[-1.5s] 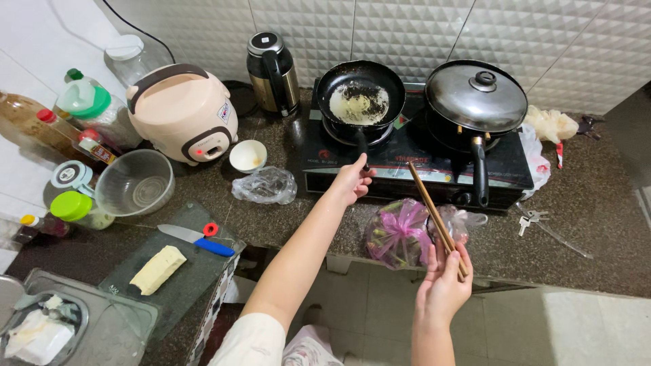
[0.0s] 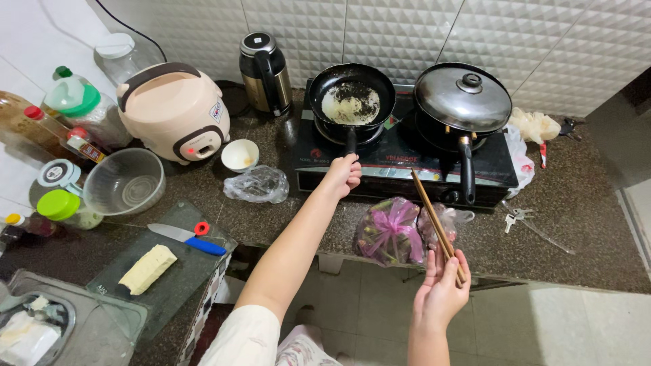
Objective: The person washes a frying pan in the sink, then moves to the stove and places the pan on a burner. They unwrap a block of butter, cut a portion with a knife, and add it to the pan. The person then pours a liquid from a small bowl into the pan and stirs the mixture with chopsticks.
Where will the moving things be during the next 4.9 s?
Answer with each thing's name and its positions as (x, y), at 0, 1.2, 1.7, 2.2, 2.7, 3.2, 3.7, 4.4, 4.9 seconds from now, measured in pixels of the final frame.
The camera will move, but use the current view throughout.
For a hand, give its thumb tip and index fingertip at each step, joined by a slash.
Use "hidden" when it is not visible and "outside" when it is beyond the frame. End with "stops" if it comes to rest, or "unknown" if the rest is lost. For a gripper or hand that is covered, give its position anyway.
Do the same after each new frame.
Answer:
pair of wooden chopsticks: (438, 226) (436, 225) (425, 199) (391, 137) (384, 132) (395, 131) (402, 158) (410, 164) (400, 157)
left hand: (358, 154)/(353, 160) (353, 155)/(354, 163) (351, 171)/(353, 175) (322, 209)/(327, 208) (320, 224)/(324, 222) (335, 218)/(347, 226) (297, 259)/(298, 260) (305, 251)/(303, 247) (318, 246)/(317, 241)
right hand: (457, 261)/(458, 252) (454, 259)/(455, 251) (446, 232)/(447, 225) (413, 148)/(411, 145) (406, 139)/(403, 138) (416, 142)/(413, 140) (419, 178)/(419, 172) (433, 184)/(430, 179) (421, 173)/(420, 169)

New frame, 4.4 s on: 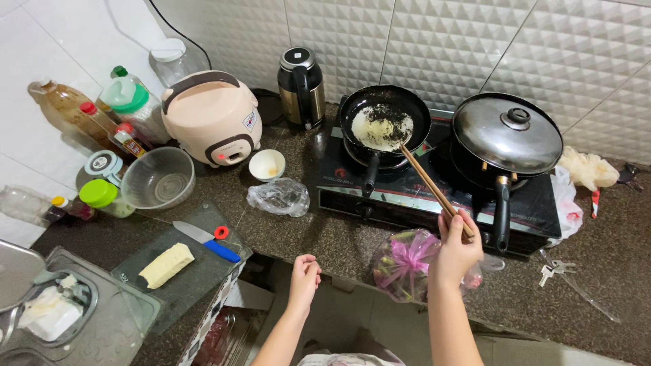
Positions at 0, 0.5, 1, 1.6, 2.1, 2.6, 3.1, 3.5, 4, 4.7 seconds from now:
pair of wooden chopsticks: (437, 191) (428, 181) (411, 159) (413, 152) (414, 155) (398, 150) (392, 143) (398, 145) (414, 154) (418, 149)
left hand: (317, 263)/(315, 258) (330, 260)/(330, 255) (332, 260)/(332, 254) (327, 259)/(327, 254) (326, 259)/(326, 255) (325, 261)/(326, 256) (324, 262)/(326, 259) (322, 266)/(324, 263) stops
right hand: (460, 217)/(458, 210) (448, 202)/(448, 197) (427, 170)/(428, 166) (433, 162)/(432, 160) (434, 162)/(433, 161) (402, 162)/(403, 154) (396, 156)/(397, 147) (400, 158)/(400, 148) (430, 164)/(432, 160) (443, 154)/(438, 157)

